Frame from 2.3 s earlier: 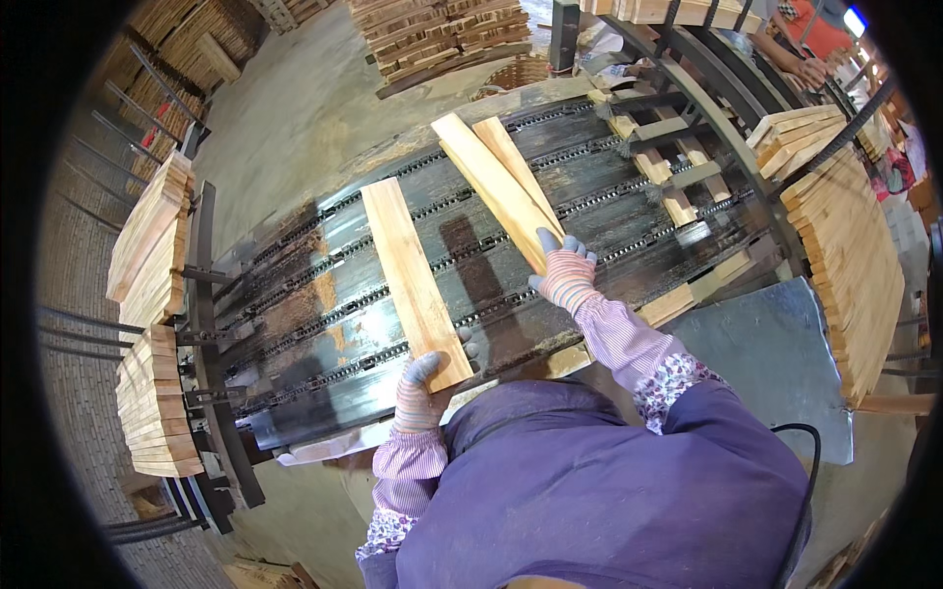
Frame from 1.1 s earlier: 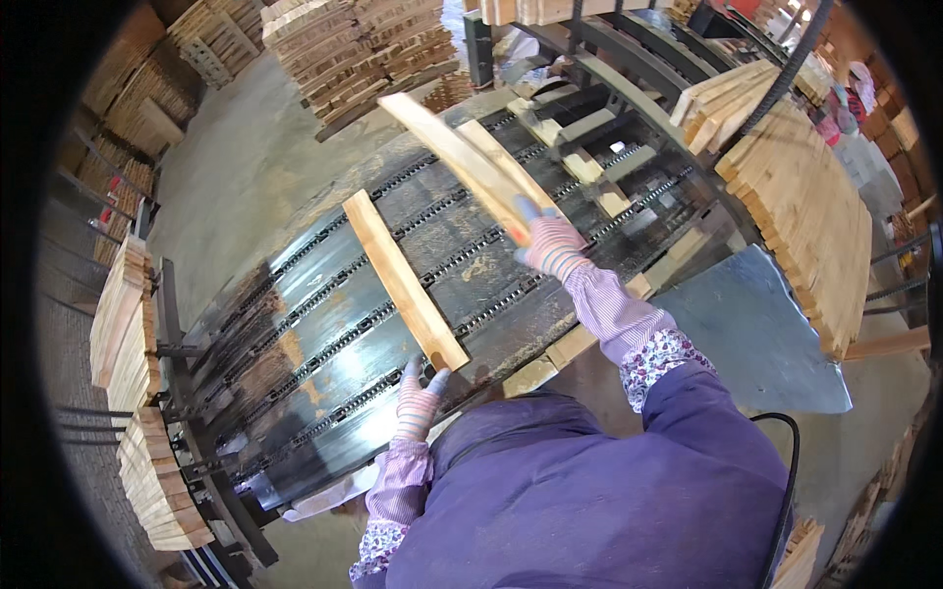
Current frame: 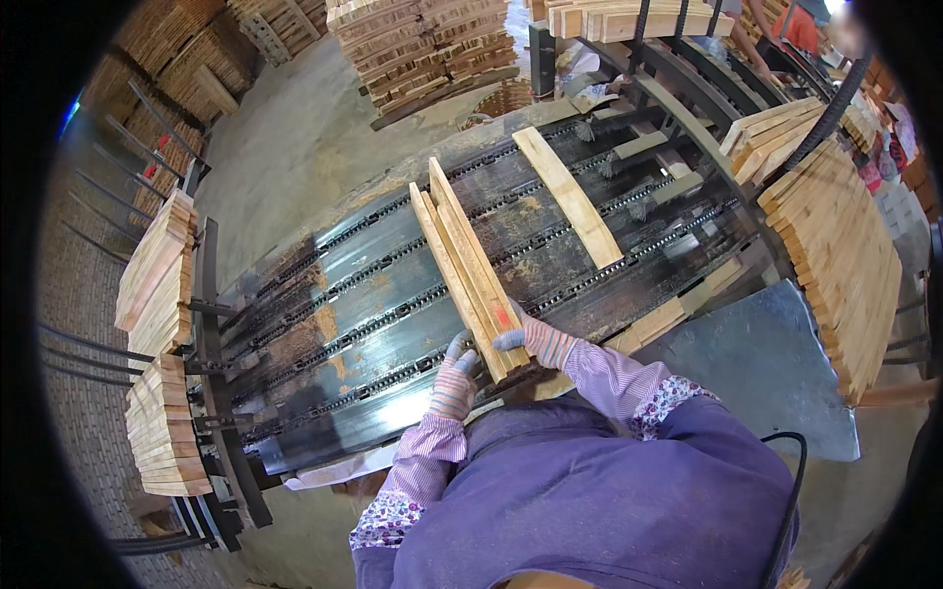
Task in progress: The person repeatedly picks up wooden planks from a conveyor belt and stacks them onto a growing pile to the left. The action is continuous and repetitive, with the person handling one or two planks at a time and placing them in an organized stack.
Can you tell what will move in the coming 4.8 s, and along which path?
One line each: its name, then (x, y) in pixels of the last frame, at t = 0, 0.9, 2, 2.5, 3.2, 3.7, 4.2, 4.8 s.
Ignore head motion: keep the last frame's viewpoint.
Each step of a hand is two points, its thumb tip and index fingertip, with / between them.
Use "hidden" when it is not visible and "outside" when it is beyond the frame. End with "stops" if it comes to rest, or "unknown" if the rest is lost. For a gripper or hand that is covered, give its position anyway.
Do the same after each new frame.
wooden plank: (464, 275) (232, 379) (172, 498) (170, 489) hidden hidden hidden hidden
wooden plank with red mark: (477, 261) (435, 265) (158, 252) (116, 310) (194, 175) stops
wooden plank: (451, 283) (163, 461) (137, 527) (102, 479) hidden hidden hidden hidden
wooden plank: (567, 196) (567, 196) (567, 196) (567, 196) (567, 196) (357, 292) (405, 226) (537, 178)
left hand: (475, 348)/(473, 327) (324, 469)/(266, 439) (216, 478)/(182, 492) (223, 483)/(188, 499) (180, 494)/(160, 483) (405, 345)/(377, 314) (406, 307)/(376, 298) (500, 268)/(467, 234)
right hand: (494, 347)/(489, 298) (503, 288)/(474, 287) (248, 309)/(240, 256) (150, 277)/(143, 258) (519, 241)/(535, 220) (668, 307)/(684, 301) (759, 244)/(762, 253) (740, 235)/(748, 238)

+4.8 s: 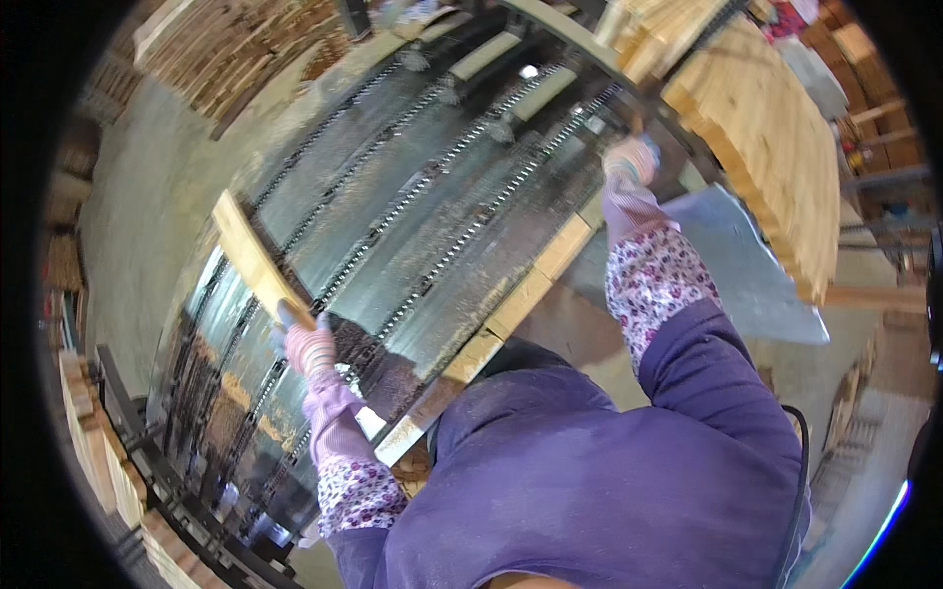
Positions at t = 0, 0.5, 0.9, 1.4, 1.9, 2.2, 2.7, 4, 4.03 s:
wooden plank: (262, 265) (245, 297) (305, 276) (404, 206) (416, 225) (390, 280) (381, 309) outside outside
wooden plank: (267, 271) (259, 295) (318, 281) (424, 205) (468, 168) (483, 201) (439, 228) (123, 329) (104, 331)
left hand: (327, 317)/(279, 300) (281, 329)/(258, 318) (294, 348)/(312, 312) (399, 311)/(415, 263) (466, 319)/(439, 275) (383, 339)/(419, 319) (425, 382)/(416, 346) outside outside
right hand: (617, 148)/(630, 148) (557, 261)/(573, 246) (598, 191)/(617, 184) (588, 169)/(602, 151) (492, 234)/(491, 205) (508, 248)/(503, 208) (483, 272)/(463, 238) (195, 338)/(163, 299) (157, 351)/(125, 306)

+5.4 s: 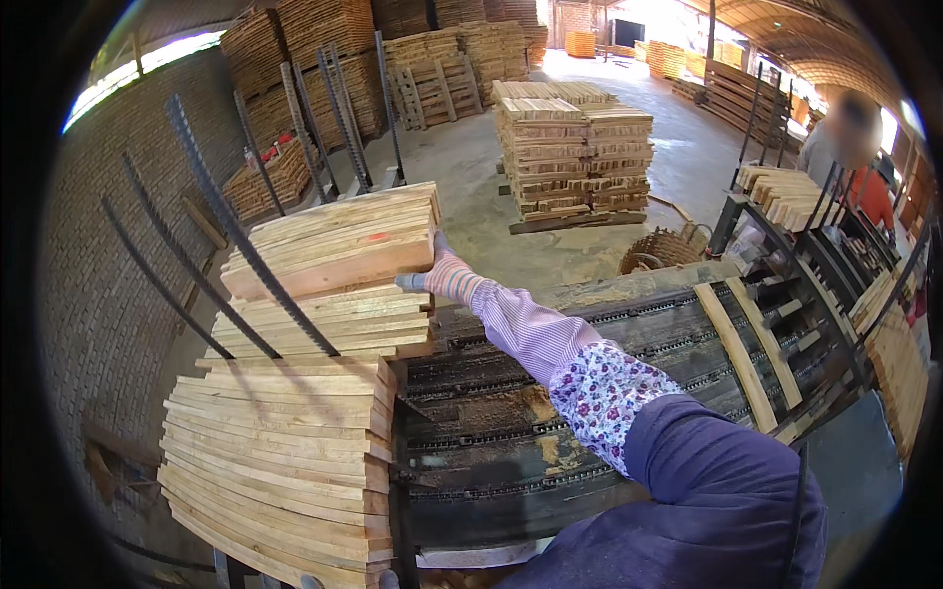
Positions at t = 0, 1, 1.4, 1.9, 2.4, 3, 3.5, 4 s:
wooden plank: (332, 272) (357, 247) stops
wooden plank: (735, 353) (752, 378) (839, 373) (849, 365) (866, 344) (891, 313) (885, 344) (778, 549)
wooden plank: (765, 342) (765, 342) (765, 342) (766, 356) (779, 363) (799, 359) (832, 370) (662, 586)
wooden plank: hidden hidden hidden (807, 308) (807, 308) (797, 306) (768, 293) (773, 282)
left hand: (382, 569)/(308, 578) (385, 580)/outside (702, 453)/(676, 441) (726, 452)/(713, 443) (756, 421)/(728, 406) (796, 407)/(766, 403) (827, 421)/(807, 436) (685, 558)/(616, 587)
right hand: (393, 285)/(430, 233) (713, 441)/(730, 422) (728, 442)/(713, 438) (755, 429)/(768, 399) (771, 427)/(757, 415) (782, 345)/(785, 327) (767, 317)/(764, 310) (791, 298)/(776, 296)

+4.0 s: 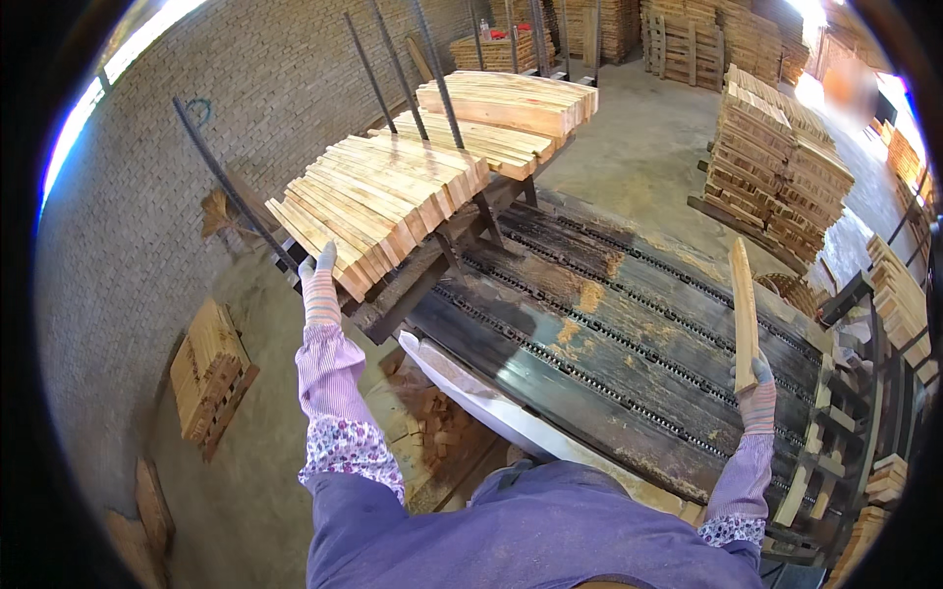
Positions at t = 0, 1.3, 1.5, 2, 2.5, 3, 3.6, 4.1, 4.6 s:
wooden plank: (311, 249) (332, 204) (331, 209) hidden hidden hidden hidden hidden hidden
wooden plank: (320, 244) (338, 201) (336, 211) hidden hidden hidden hidden hidden hidden
wooden plank: (744, 312) (509, 136) (525, 127) stops
wooden plank: hidden (724, 336) (724, 336) (764, 378) (789, 392) (787, 388) (696, 275) (363, 307) (356, 293)
wooden plank: hidden (806, 416) (806, 416) (806, 416) (806, 416) (806, 416) (805, 406) (816, 358) (741, 250)
left hand: (335, 250)/(329, 253) (385, 288)/(344, 263) (385, 283)/(345, 258) (382, 279)/(344, 260) (418, 307)/(388, 281) (692, 471)/(691, 454) (571, 443)/(535, 402) (378, 319)/(360, 303) (437, 352)/(380, 315)
right hand: (762, 361)/(754, 347) (554, 139)/(561, 111) (636, 259)/(653, 232) (737, 452)/(759, 453) (738, 425)/(751, 415) (717, 455)/(721, 425) (788, 444)/(794, 426) (811, 409)/(805, 378) (764, 392)/(753, 318)

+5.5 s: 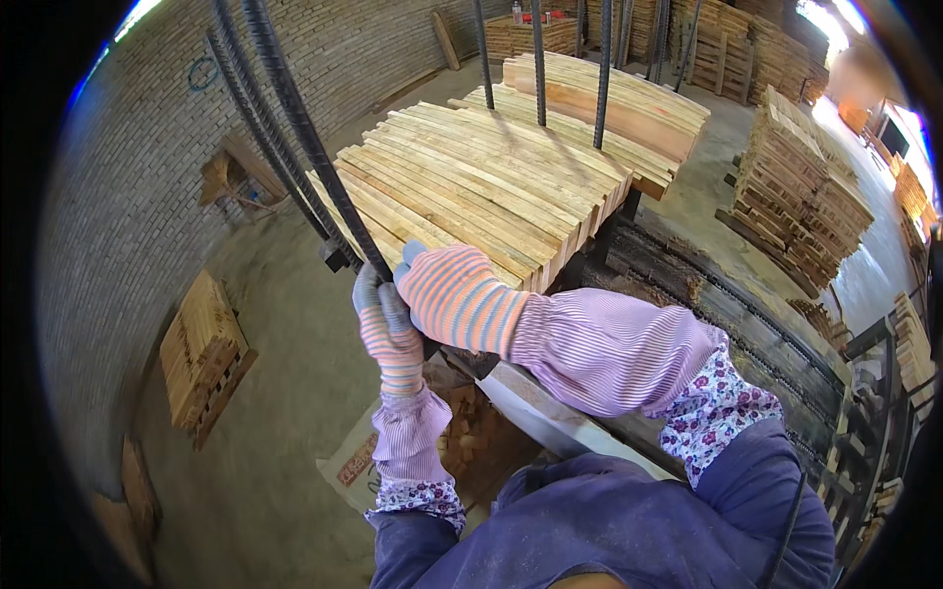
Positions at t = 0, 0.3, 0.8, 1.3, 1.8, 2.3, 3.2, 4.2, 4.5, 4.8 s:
wooden plank: (368, 247) (403, 260) (403, 260) hidden hidden hidden hidden hidden hidden hidden
wooden plank: hidden hidden (821, 449) (821, 449) (821, 449) (820, 439) (814, 448) (839, 460) (852, 469) (859, 473)
wooden plank: hidden hidden hidden (836, 459) (836, 459) (836, 459) (844, 447) (836, 460) (850, 471) (858, 475)
left hand: (381, 289)/(371, 265) (395, 287)/(371, 260) (380, 283)/(360, 266) (459, 301)/(430, 264) (682, 490)/(697, 463) (735, 520)/(745, 496) (783, 494)/(774, 485) (817, 507)/(809, 482) (833, 511)/(824, 487) (843, 512)/(832, 490)
right hand: (415, 299)/(414, 283) (507, 373)/(507, 359) (480, 372)/(484, 357) (687, 458)/(689, 447) (752, 495)/(764, 482) (775, 496)/(792, 488) (806, 493)/(821, 480) (818, 496)/(810, 486) (818, 501)/(832, 485) (838, 497)/(837, 483)

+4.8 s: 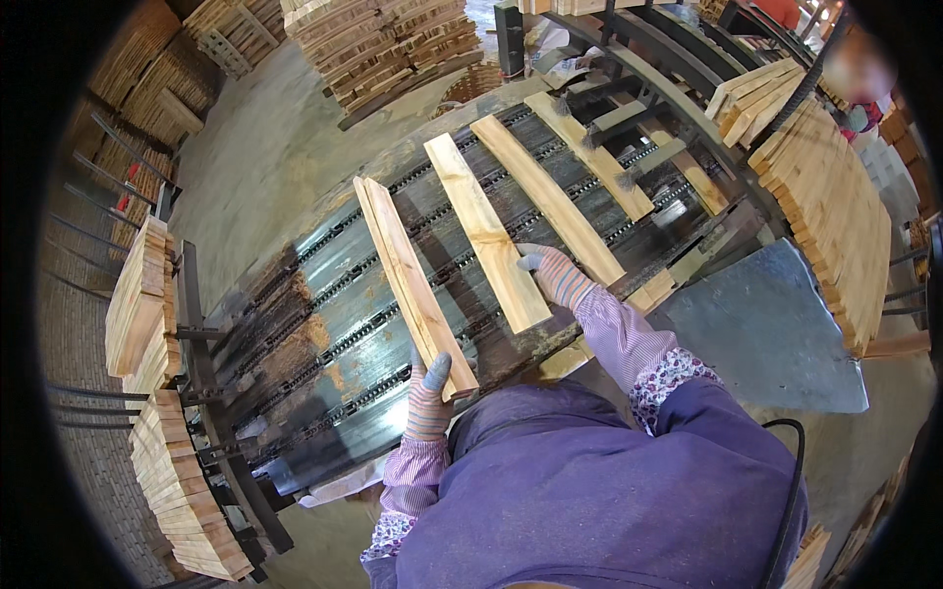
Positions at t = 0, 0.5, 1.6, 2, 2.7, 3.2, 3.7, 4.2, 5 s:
wooden plank: (408, 289) (459, 262) (545, 203) (570, 192) (608, 159) (631, 153) (598, 175) (657, 146) hidden
wooden plank: (420, 284) (470, 258) (553, 201) (574, 191) (611, 158) (633, 153) (599, 173) (657, 147) hidden
wooden plank: (486, 231) (490, 244) (589, 179) (623, 161) (659, 135) (680, 127) (636, 150) (705, 122) hidden
wooden plank: (548, 199) (548, 199) (592, 174) (581, 158) (638, 150) (656, 139) (697, 85) (731, 86) (746, 62)
wooden plank: (589, 155) (589, 155) (589, 155) (589, 155) (624, 151) (651, 144) (716, 118) stops
left hand: (444, 358)/(430, 327) (509, 333)/(475, 302) (590, 273)/(544, 253) (616, 259)/(576, 246) (645, 215)/(603, 207) (653, 194)/(643, 200) (649, 246)/(595, 238) (693, 208)/(658, 206) unknown
right hand: (519, 266)/(503, 251) (497, 302)/(490, 276) (600, 222)/(572, 203) (596, 229)/(584, 190) (664, 210)/(627, 187) (678, 212)/(643, 183) (718, 162)/(691, 133) (750, 149)/(719, 125) (770, 130)/(737, 106)

